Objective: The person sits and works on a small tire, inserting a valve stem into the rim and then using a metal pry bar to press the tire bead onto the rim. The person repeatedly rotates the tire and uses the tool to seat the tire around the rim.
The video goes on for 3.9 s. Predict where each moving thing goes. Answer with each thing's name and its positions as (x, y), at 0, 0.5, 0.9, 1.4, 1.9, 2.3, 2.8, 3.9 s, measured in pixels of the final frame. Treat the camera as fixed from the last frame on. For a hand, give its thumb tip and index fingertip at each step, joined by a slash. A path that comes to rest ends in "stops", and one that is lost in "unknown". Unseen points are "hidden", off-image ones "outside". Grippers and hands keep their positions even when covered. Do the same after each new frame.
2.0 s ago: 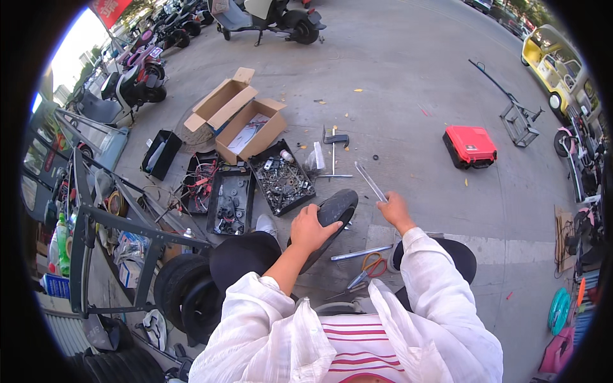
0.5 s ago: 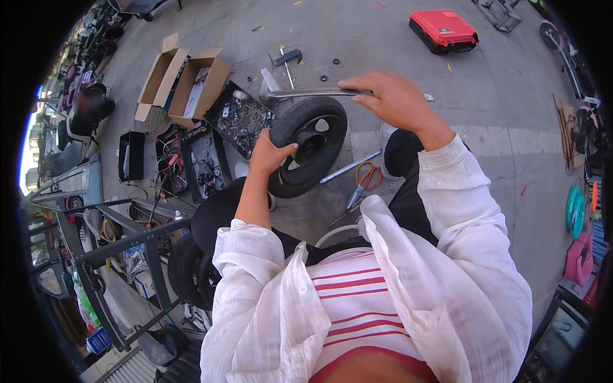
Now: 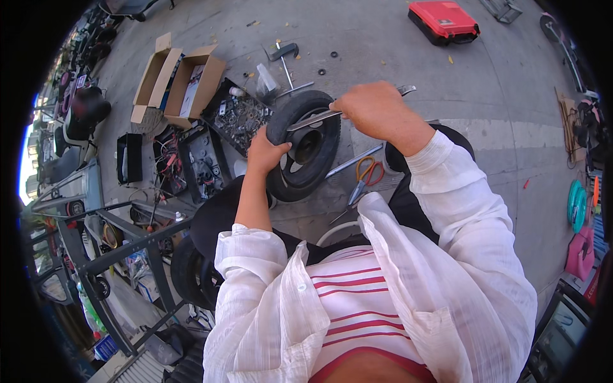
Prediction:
small black tire on rim: (303, 146) (304, 149) (307, 153) (304, 147) (304, 151) (304, 157) (308, 159) (297, 164)
flat metal pry bar: (351, 108) (346, 111) (338, 112) (346, 146) (332, 164) (343, 127) (376, 124) (342, 141)
left hand: (288, 141)/(269, 130) (291, 142)/(273, 137) (298, 145)/(283, 137) (290, 140)/(271, 128) (276, 137)/(271, 133) (282, 140)/(271, 132) (299, 149)/(276, 133) (283, 151)/(262, 138)
right hand: (354, 112)/(349, 112) (350, 117)/(347, 118) (337, 122)/(337, 122) (341, 152)/(347, 148) (326, 168)/(329, 164) (347, 124)/(346, 123) (377, 128)/(373, 120) (340, 151)/(339, 147)

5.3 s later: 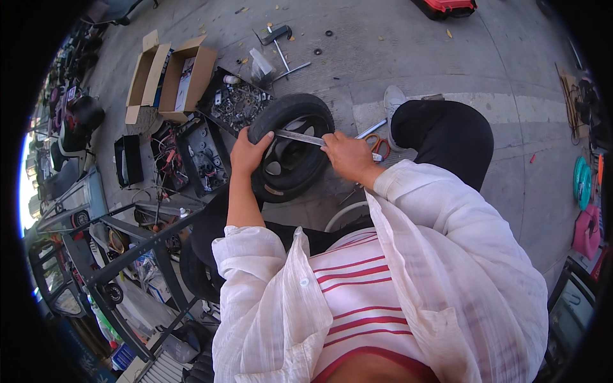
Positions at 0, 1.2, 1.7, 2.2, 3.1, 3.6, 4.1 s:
small black tire on rim: (291, 148) (297, 162) (308, 163) (316, 128) (314, 122) (305, 125) (301, 128)
flat metal pry bar: (327, 144) (343, 152) (335, 170) (360, 156) (379, 33) (372, 88) (335, 94)
left hand: (268, 132)/(248, 128) (273, 142)/(281, 143) (303, 151)/(288, 158) (306, 151)/(289, 132) (297, 131)/(272, 114) (287, 128)/(264, 121) (290, 129)/(265, 121)
right hand: (325, 149)/(330, 146) (345, 154)/(346, 151) (318, 169)/(316, 164) (319, 155)/(315, 147) (345, 23)/(331, 37) (342, 110)/(350, 103) (314, 121)/(314, 118)

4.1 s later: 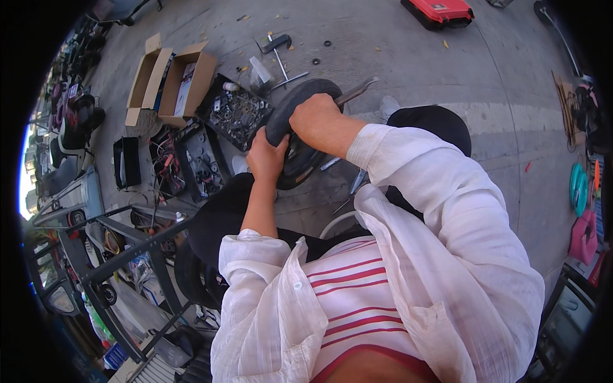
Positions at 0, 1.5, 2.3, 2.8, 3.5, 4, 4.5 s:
small black tire on rim: (298, 137) (297, 130) (294, 129) (294, 127) (293, 140) (291, 158) (291, 159)
flat metal pry bar: (331, 104) (335, 131) (330, 126) (310, 155) (339, 144) (369, 114) (338, 114)
left hand: (287, 137)/(263, 128) (275, 131)/(254, 121) (270, 129)/(251, 119) (272, 133)/(248, 122) (253, 131)/(255, 128) (278, 146)/(250, 140) (277, 149)/(253, 140)
right hand: (310, 130)/(310, 127) (307, 135)/(315, 128) (304, 131)/(312, 125) (295, 153)/(302, 149) (321, 147)/(326, 140) (348, 130)/(350, 126) (318, 138)/(317, 136)

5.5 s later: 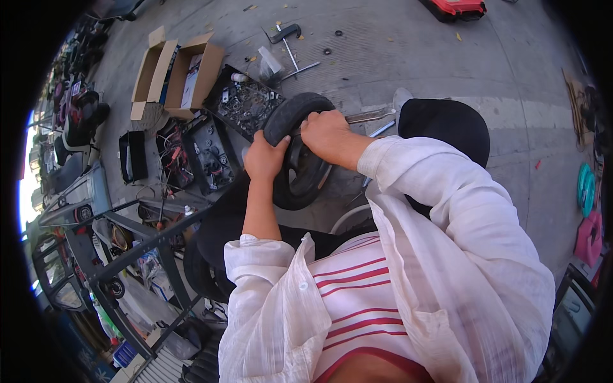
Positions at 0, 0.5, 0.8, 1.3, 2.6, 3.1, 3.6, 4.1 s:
small black tire on rim: (300, 152) (295, 149) (295, 148) (296, 150) (328, 145) (339, 147) (352, 148) (353, 149)
flat metal pry bar: (348, 120) (340, 139) (322, 144) (332, 143) (401, 77) (401, 78) (394, 71) (389, 68)
left hand: (290, 142)/(263, 134) (294, 153)/(260, 124) (285, 150)/(257, 124) (283, 145)/(254, 128) (305, 133)/(314, 141) (328, 143)/(329, 147) (349, 145)/(340, 146) (356, 144)/(345, 148)
right hand: (316, 141)/(312, 135) (319, 139)/(319, 129) (312, 145)/(311, 136) (324, 141)/(330, 139) (378, 26)/(366, 33) (380, 29)/(368, 35) (373, 30)/(364, 38) (366, 30)/(358, 37)

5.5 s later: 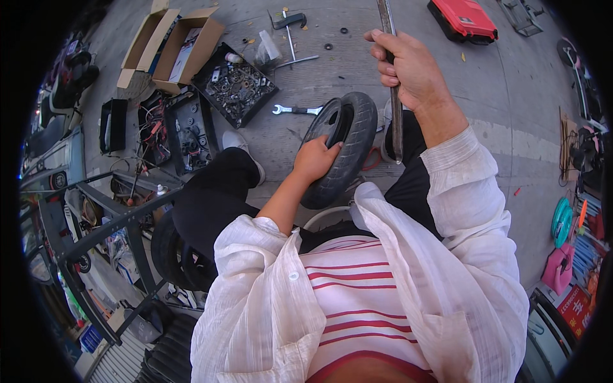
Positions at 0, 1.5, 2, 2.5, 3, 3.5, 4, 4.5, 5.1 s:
small black tire on rim: (340, 148) (340, 149) (340, 148) (339, 148) (338, 147) (334, 145) (310, 149) stops
flat metal pry bar: (394, 77) (393, 77) (392, 77) (391, 77) (392, 76) (392, 71) (375, 71) (370, 68) (372, 67)
left hand: (341, 144)/(328, 147) (341, 145)/(328, 147) (341, 144)/(329, 145) (340, 143)/(328, 144) (338, 142)/(326, 142) (328, 141)/(318, 141) (304, 134)/(302, 135) stops

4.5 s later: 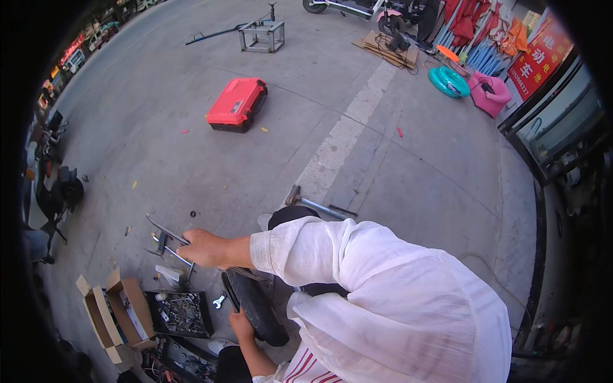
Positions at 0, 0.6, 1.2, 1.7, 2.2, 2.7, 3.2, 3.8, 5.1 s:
small black tire on rim: (255, 306) (254, 307) (254, 307) (254, 307) (245, 302) (235, 311) stops
flat metal pry bar: (206, 251) (203, 252) (202, 242) (201, 244) (193, 223) (203, 229) (207, 232) (207, 234) (205, 243)
left hand: (241, 306)/(242, 306) (239, 306)/(241, 308) (239, 308)/(239, 309) (240, 307)/(239, 308) (225, 305)/(229, 304) (225, 315)/(207, 323) (220, 317)/(210, 323) (220, 316)/(209, 325) (218, 318)/(205, 326)
right hand: (180, 252)/(185, 254) (175, 229)/(181, 253) (175, 218)/(177, 241) (174, 220)/(178, 243) (176, 204)/(174, 223) (177, 193)/(177, 217) (179, 193)/(177, 219) (178, 198)/(177, 224) (174, 209)/(177, 235)

